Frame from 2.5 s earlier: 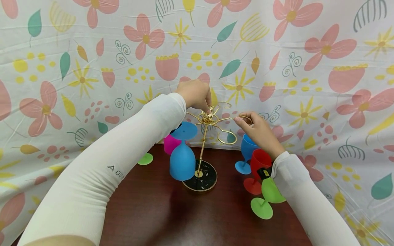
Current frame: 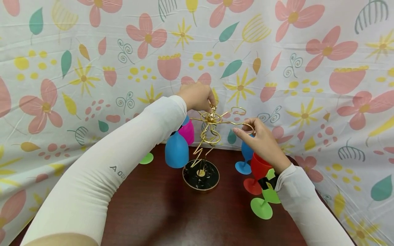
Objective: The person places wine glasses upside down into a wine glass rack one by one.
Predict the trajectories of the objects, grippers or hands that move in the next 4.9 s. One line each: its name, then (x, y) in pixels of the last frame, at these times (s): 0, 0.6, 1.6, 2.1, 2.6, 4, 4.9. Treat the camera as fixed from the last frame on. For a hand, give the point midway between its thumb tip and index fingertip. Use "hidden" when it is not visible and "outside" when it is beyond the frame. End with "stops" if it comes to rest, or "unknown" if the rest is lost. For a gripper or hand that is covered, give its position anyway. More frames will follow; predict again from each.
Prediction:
green plastic wine glass: (147, 158) (147, 158) (147, 158) (147, 141) (147, 143) (135, 149) (142, 179)
left hand: (220, 110) (203, 94) (156, 127) (155, 131) (154, 133) (139, 133) (139, 161)
right hand: (245, 127) (245, 127) (254, 128) (260, 133) (260, 138) (260, 147) (253, 148)

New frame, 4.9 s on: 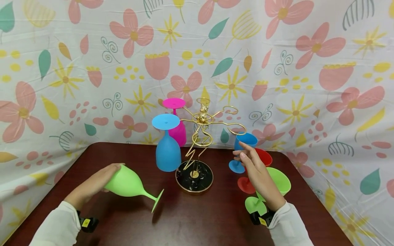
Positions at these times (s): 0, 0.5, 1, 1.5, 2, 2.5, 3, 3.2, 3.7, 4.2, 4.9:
green plastic wine glass: (131, 185) (152, 192) (167, 195) (178, 195) (182, 197) (186, 200) (189, 202) (188, 202) (186, 198) (179, 191) (173, 173)
left hand: (128, 165) (145, 178) (166, 186) (181, 193) (187, 194) (184, 191) (192, 193) (198, 188) (195, 185) (188, 177) (182, 159)
right hand: (245, 148) (233, 157) (213, 171) (199, 183) (196, 181) (197, 180) (195, 179) (193, 179) (198, 178) (246, 143) (243, 139)

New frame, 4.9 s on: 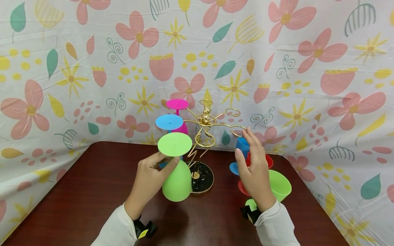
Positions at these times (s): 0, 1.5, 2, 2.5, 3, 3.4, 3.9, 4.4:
green plastic wine glass: (176, 172) (201, 164) stops
left hand: (185, 159) (213, 150) (211, 152) (192, 158) (184, 134) (200, 112) (216, 105) (212, 110)

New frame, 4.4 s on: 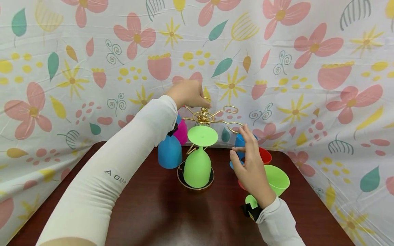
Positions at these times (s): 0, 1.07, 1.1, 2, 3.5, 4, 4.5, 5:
green plastic wine glass: (198, 162) (198, 162) (198, 162) (198, 162) (189, 162) (185, 162) (175, 159) (166, 154)
right hand: (241, 140) (238, 106) (238, 105) (233, 104) (237, 110) (239, 113) (236, 115) (234, 120)

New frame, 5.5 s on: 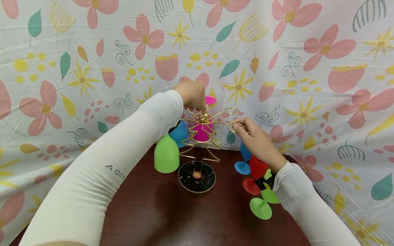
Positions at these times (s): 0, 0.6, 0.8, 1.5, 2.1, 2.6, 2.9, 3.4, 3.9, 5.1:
green plastic wine glass: (167, 151) (167, 152) (167, 152) (166, 149) (166, 145) (166, 137) stops
left hand: (209, 112) (209, 111) (209, 111) (210, 110) (209, 112) (209, 110) (208, 109) (210, 113) (231, 127) (202, 187)
right hand: (239, 124) (239, 104) (235, 107) (238, 111) (240, 114) (241, 115) (241, 115) (242, 115) (245, 115) (259, 135)

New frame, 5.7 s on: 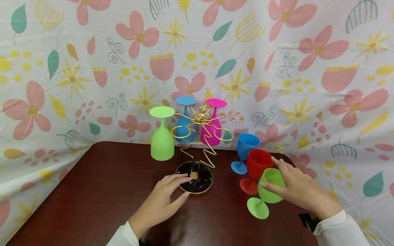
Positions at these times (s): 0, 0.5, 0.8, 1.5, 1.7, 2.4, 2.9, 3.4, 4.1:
green plastic wine glass: (269, 190) (269, 189) (270, 192) (251, 193) (245, 194) (229, 196) (223, 196) (221, 197) (206, 190)
left hand: (196, 187) (196, 188) (195, 187) (192, 184) (193, 185) (212, 190) (222, 194) (220, 193) (206, 186)

